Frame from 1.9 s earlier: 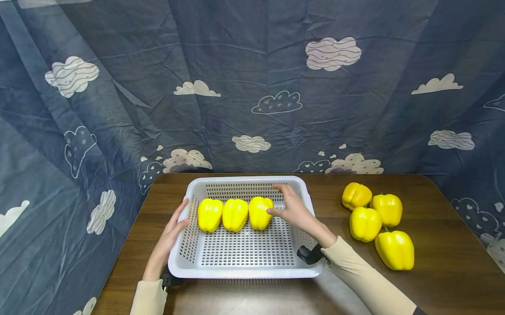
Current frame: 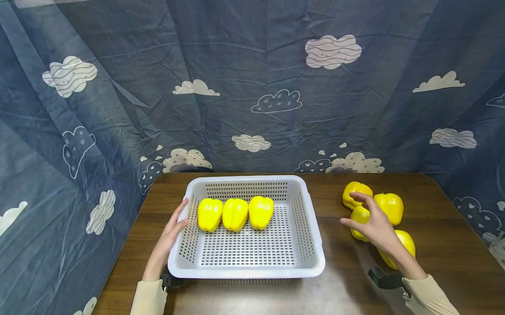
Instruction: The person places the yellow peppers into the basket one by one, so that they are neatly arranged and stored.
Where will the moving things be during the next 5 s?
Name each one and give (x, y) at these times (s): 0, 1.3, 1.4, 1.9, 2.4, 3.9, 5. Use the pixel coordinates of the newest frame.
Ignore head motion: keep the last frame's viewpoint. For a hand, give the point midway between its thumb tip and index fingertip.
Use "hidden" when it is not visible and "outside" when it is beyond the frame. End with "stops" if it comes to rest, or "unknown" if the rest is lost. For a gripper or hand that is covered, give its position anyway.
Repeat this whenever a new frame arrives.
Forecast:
yellow bell pepper: (365, 223) (365, 224) (364, 224) (357, 225) (352, 224) (331, 206) (285, 216)
right hand: (352, 205) (366, 219) (365, 220) (360, 222) (356, 221) (338, 203) (291, 213)

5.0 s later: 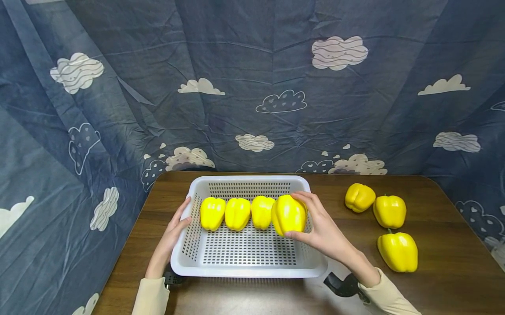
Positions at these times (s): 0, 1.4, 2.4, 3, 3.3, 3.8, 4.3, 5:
yellow bell pepper: (289, 216) (227, 242) (208, 246) stops
right hand: (295, 214) (232, 240) (213, 242) (213, 241) (223, 234) (249, 225) (278, 220) (322, 218)

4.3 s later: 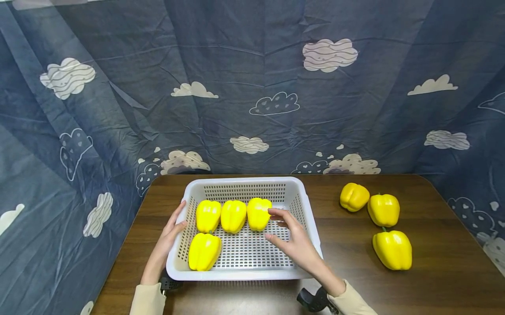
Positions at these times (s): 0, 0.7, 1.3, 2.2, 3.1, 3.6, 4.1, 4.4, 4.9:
yellow bell pepper: (392, 249) (392, 249) (392, 249) (392, 249) (389, 248) (383, 246) (366, 235) (360, 231) (348, 223)
right hand: (273, 221) (317, 218) (350, 223) (383, 231) (388, 239) (383, 242) (368, 229) (363, 225) (353, 217)

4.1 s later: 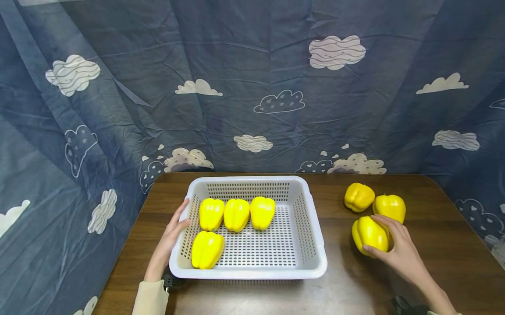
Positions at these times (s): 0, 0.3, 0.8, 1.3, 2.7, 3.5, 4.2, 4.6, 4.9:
yellow bell pepper: (371, 236) (365, 233) (353, 224) (339, 215) (297, 223) (266, 237) (242, 245) (236, 248) (236, 250)
right hand: (373, 230) (368, 226) (358, 218) (348, 209) (304, 216) (272, 230) (247, 240) (243, 243) (243, 246)

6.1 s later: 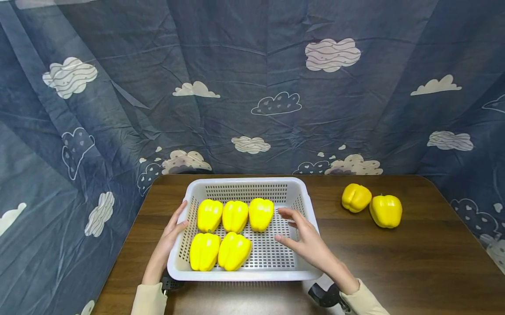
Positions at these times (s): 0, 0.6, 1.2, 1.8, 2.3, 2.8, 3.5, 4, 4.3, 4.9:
yellow bell pepper: (357, 198) (357, 198) (357, 198) (357, 198) (356, 197) (355, 197) (349, 203) stops
right hand: (283, 222) (318, 208) (340, 203) (355, 196) (362, 193) (362, 193) (354, 199) stops

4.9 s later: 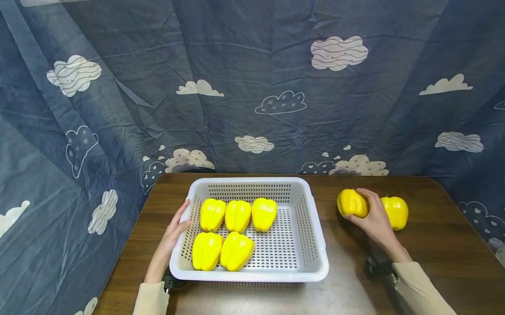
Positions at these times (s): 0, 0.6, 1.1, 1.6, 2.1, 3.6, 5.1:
yellow bell pepper: (352, 205) (342, 201) (329, 203) (312, 212) (293, 224) (267, 249) (266, 253)
right hand: (357, 202) (349, 199) (336, 201) (318, 210) (299, 221) (276, 242) (273, 241)

